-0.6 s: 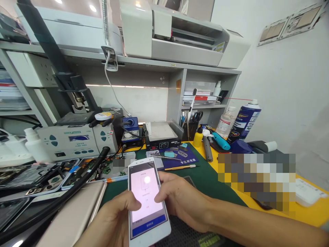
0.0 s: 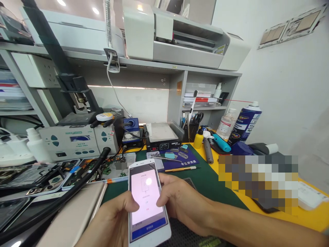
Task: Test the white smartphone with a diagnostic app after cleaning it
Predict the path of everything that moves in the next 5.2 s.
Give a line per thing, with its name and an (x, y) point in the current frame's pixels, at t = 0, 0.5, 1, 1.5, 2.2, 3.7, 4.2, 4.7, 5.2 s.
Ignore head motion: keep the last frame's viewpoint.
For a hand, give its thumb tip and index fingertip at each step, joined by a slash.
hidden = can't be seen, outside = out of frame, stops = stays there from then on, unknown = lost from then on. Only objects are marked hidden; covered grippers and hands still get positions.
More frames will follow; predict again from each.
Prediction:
white smartphone: (147, 204) (147, 204) (146, 204) (147, 204) (148, 203) (159, 219) stops
thin yellow-handled brush: (181, 169) (181, 169) (181, 169) (181, 169) (181, 169) (179, 174) (170, 168) (161, 164) (151, 163)
left hand: (146, 204)/(152, 185) (146, 204)/(156, 191) (142, 203)/(156, 182) (141, 201)/(154, 185) (139, 198)/(156, 185) (152, 198)/(145, 221) (158, 173)/(150, 167) (142, 162)/(134, 167) (136, 157)/(124, 176)
right hand: (158, 207)/(141, 187) (158, 209)/(141, 187) (156, 204)/(142, 189) (153, 206)/(140, 189) (155, 201)/(143, 189) (173, 171)/(171, 165) (166, 169)/(163, 167) (173, 170)/(173, 174) (169, 165)/(172, 169)

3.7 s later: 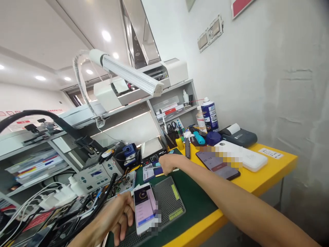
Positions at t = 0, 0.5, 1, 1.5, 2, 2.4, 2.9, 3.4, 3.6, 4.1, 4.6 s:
thin yellow-handled brush: (160, 174) (142, 173) (134, 172) (129, 173) (129, 170) (126, 170) (128, 171) (127, 172) (126, 172) (126, 172) (130, 171)
left hand: (141, 195)/(141, 211) (138, 178)/(138, 176) (127, 174)/(128, 179) (124, 173)/(123, 186) (124, 173)/(123, 184) (121, 171)/(115, 188) (124, 173)/(128, 176) (123, 171)/(121, 187) (125, 174)/(126, 177) (122, 171)/(121, 188) (126, 176)/(128, 180)
right hand: (159, 174)/(160, 170) (147, 174)/(148, 173) (149, 173)/(151, 176) (144, 171)/(150, 173) (146, 162)/(149, 165) (143, 161)/(147, 166) (147, 161)/(148, 167) (144, 161)/(145, 168) (145, 161)/(146, 169) (141, 161)/(145, 168) (149, 160)/(150, 165)

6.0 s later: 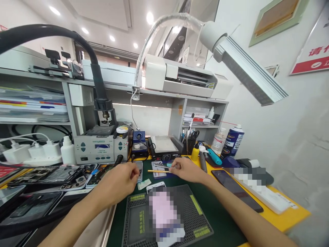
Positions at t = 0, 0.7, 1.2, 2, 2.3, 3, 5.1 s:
thin yellow-handled brush: (161, 172) (160, 169) (160, 164) (156, 161) (159, 164) (157, 163) (156, 167)
left hand: (142, 175)/(136, 177) (144, 187)/(138, 187) (150, 168)/(147, 171) (144, 156)/(136, 173) (150, 161)/(143, 169) (148, 159)/(141, 178) (147, 163)/(147, 168)
right hand: (170, 169)/(173, 169) (168, 169)/(170, 170) (171, 155)/(168, 159) (171, 155)/(170, 171) (170, 159)/(172, 170) (169, 157)/(170, 170) (166, 159)/(173, 176)

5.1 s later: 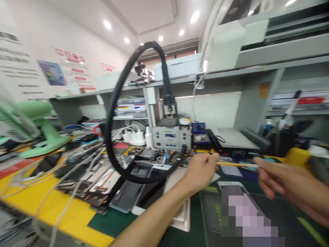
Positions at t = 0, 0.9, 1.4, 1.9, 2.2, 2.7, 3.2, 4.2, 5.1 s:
white smartphone: (245, 215) (245, 215) (245, 215) (245, 215) (247, 219) (235, 203) (224, 177) (229, 179) (244, 188)
thin yellow-handled brush: (235, 165) (246, 161) (236, 169) (249, 165) (249, 165) (249, 165) (249, 165) (249, 165) hidden
left hand: (218, 157)/(216, 163) (226, 157)/(215, 173) (213, 153)/(205, 152) (221, 174)/(218, 178) (226, 180)/(224, 180) (221, 163)/(222, 168) (230, 178)/(234, 172) (233, 175)/(241, 170) (233, 178)/(264, 188)
right hand: (249, 158)/(261, 181) (265, 149)/(262, 171) (250, 158)/(257, 172) (280, 227)/(279, 212) outside outside/(273, 226) (247, 215)/(249, 196) (254, 199)/(233, 172) (276, 199)/(238, 178)

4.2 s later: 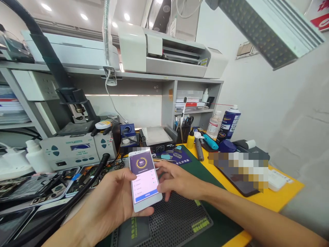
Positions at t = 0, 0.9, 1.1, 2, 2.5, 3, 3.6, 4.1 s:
white smartphone: (144, 179) (146, 188) (146, 186) (150, 187) (152, 188) (157, 187) stops
left hand: (142, 176)/(154, 166) (137, 182)/(164, 178) (136, 180)/(164, 177) (138, 177)/(164, 176) (144, 176)/(162, 169) (148, 178)/(162, 170) (147, 179)/(163, 172) (148, 179)/(163, 173)
right hand: (156, 193)/(147, 171) (167, 187)/(145, 178) (167, 185)/(144, 178) (165, 191)/(145, 176) (164, 196)/(147, 174) (162, 189)/(146, 174) (160, 183)/(148, 174) (158, 177)/(145, 177)

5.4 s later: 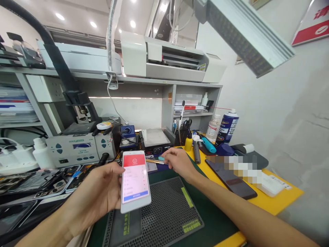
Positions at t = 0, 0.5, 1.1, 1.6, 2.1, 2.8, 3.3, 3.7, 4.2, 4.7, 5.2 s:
white smartphone: hidden (150, 208) (143, 203) stops
thin yellow-handled brush: (155, 161) (151, 160) (143, 164) (140, 171) (139, 172) (140, 164) (139, 167) (139, 167) (137, 166) (153, 164) (155, 161)
right hand: (164, 156)/(161, 159) (161, 166)/(164, 164) (161, 160)/(163, 165) (158, 178)/(159, 180) (155, 175)/(157, 177) (156, 168)/(158, 174) (153, 165)/(155, 174) (151, 164)/(155, 173) (159, 164)/(159, 169) (162, 161)/(165, 163) (162, 165)/(166, 164)

